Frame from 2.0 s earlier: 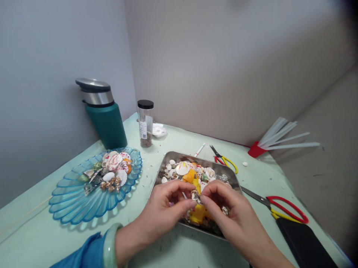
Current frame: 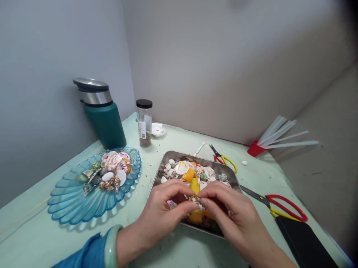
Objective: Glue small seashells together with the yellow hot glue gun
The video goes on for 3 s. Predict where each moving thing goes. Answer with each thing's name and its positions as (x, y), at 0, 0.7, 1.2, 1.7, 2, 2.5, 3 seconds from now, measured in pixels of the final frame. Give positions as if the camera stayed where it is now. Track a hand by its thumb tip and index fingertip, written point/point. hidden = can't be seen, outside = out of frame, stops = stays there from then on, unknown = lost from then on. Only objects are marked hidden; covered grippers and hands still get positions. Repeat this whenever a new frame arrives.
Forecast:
small speckled seashell cluster: (196, 200) (193, 191) (194, 192) (193, 193) (194, 193) (190, 191) (107, 187)
left hand: (197, 205)/(197, 199) (195, 195)/(187, 186) (194, 197)/(190, 190) (193, 199)/(191, 188) (193, 197)/(189, 188) (190, 194)/(184, 184) (111, 179)/(109, 177)
right hand: (205, 199)/(198, 203) (201, 197)/(200, 198) (202, 196)/(196, 191) (204, 198)/(198, 192) (203, 198)/(198, 191) (213, 200)/(208, 183) (266, 219)/(252, 190)

